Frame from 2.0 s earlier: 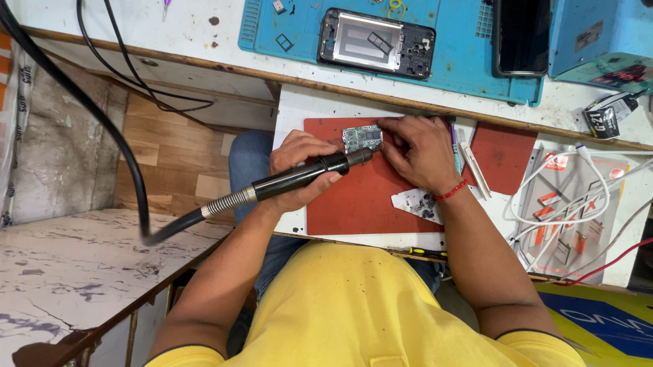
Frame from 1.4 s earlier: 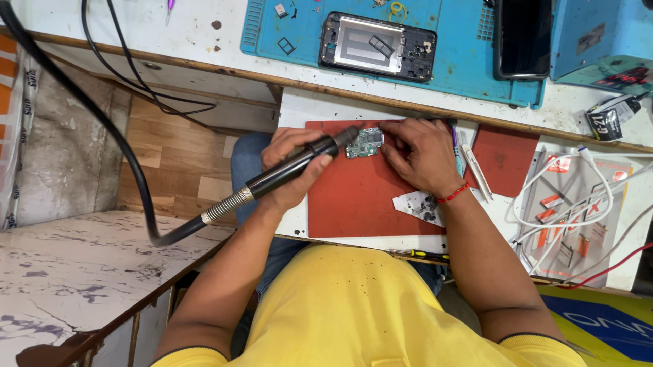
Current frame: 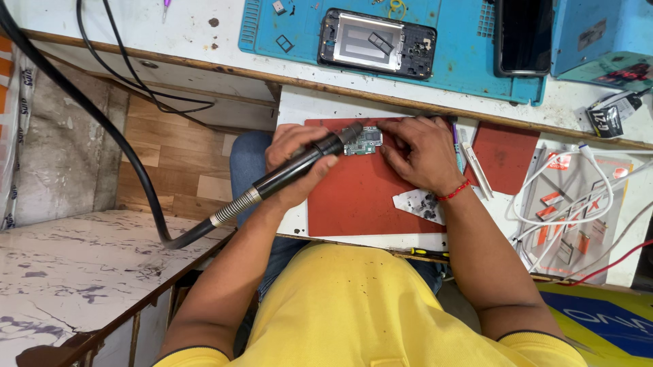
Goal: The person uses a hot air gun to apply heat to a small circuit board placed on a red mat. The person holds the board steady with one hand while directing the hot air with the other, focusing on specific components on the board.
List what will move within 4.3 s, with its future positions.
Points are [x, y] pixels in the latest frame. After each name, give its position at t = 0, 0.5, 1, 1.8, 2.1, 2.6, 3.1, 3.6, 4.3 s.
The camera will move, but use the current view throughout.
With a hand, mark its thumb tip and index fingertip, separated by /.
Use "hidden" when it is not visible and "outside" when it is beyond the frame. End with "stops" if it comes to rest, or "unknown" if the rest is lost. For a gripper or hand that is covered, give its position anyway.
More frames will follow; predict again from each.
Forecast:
right hand: [385, 148]/[379, 126] [388, 147]/[387, 124] [382, 154]/[384, 125] [393, 147]/[393, 127] [386, 156]/[388, 129] stops

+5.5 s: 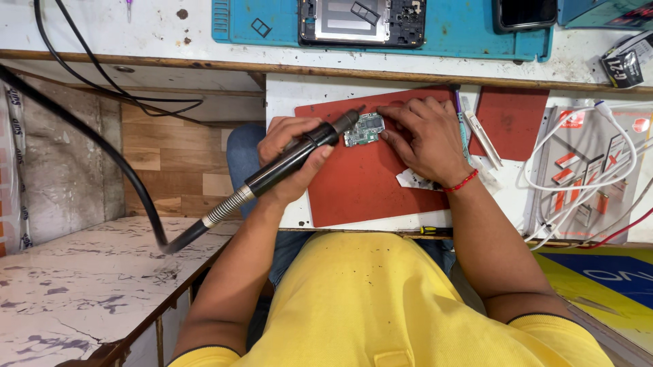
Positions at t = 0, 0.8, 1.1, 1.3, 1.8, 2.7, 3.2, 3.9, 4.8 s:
black hot air gun: [290, 160] [296, 174] [293, 167] [299, 173] [294, 164] stops

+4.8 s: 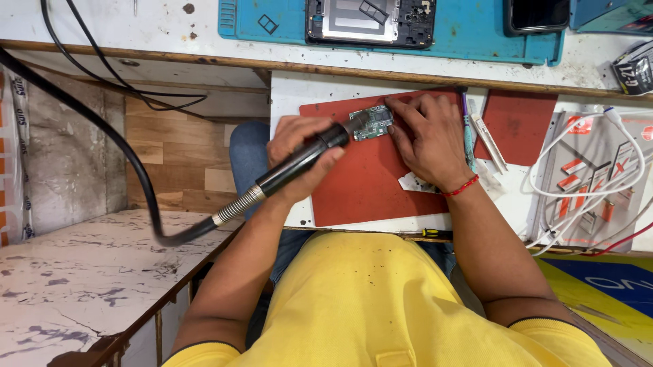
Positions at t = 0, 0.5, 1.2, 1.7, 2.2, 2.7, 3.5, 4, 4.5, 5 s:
black hot air gun: [300, 161] [295, 160] [294, 160] [296, 168] [299, 174] [302, 175] [301, 162] [297, 160] [292, 161] [290, 164]

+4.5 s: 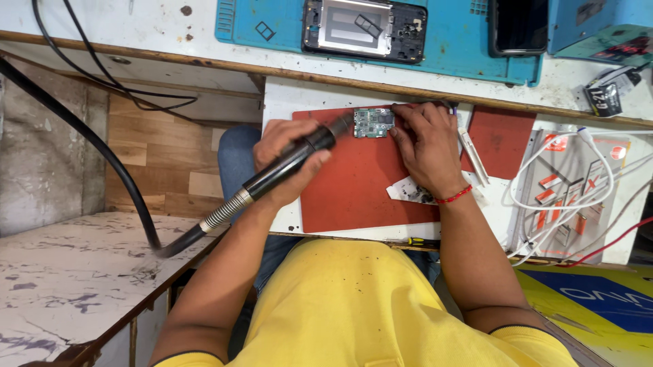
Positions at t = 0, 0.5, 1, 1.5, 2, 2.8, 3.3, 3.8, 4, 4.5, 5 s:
small green circuit board: [373, 122] [368, 124] [356, 134] [358, 134] [358, 134] [359, 134] [359, 136] [358, 135] [359, 136] [358, 136] [362, 129]
left hand: [335, 161]/[321, 131] [331, 163]/[319, 137] [336, 165]/[326, 142] [336, 169]/[326, 144] [332, 164]/[322, 140] [323, 153]/[312, 133] [333, 161]/[321, 135] [334, 165]/[324, 141] [327, 158]/[316, 135] [330, 158]/[318, 136] [335, 166]/[324, 141]
right hand: [393, 129]/[394, 110] [389, 130]/[388, 110] [379, 142]/[376, 121] [379, 142]/[375, 120] [378, 142]/[374, 119] [378, 138]/[375, 118] [380, 138]/[376, 117] [380, 141]/[376, 120] [379, 140]/[376, 119] [379, 140]/[376, 119] [383, 135]/[381, 114]

